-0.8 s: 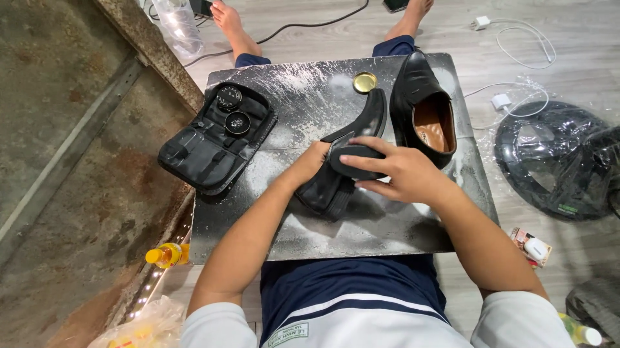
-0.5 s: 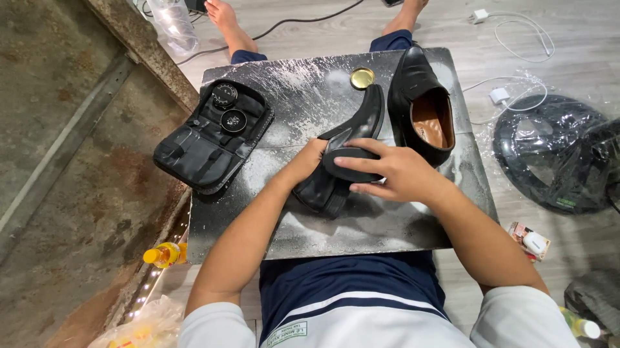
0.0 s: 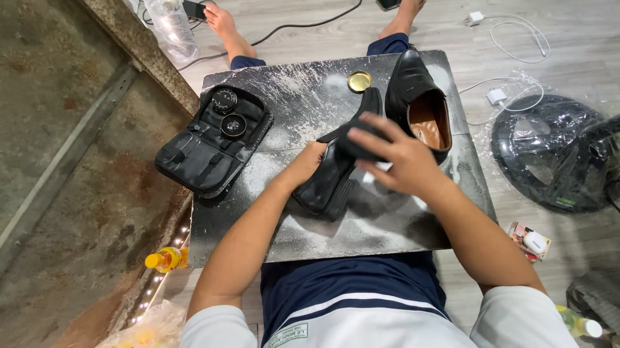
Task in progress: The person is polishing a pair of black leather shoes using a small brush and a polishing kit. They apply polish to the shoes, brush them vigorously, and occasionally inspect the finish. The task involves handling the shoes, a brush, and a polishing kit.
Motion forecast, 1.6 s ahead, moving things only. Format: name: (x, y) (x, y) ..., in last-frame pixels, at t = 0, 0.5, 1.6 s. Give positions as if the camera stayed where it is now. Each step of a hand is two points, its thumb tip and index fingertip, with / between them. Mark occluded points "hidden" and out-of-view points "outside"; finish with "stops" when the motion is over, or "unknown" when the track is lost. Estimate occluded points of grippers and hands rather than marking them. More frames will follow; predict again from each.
left hand: (344, 159)/(345, 158) (341, 160)/(338, 159) (343, 160)/(333, 163)

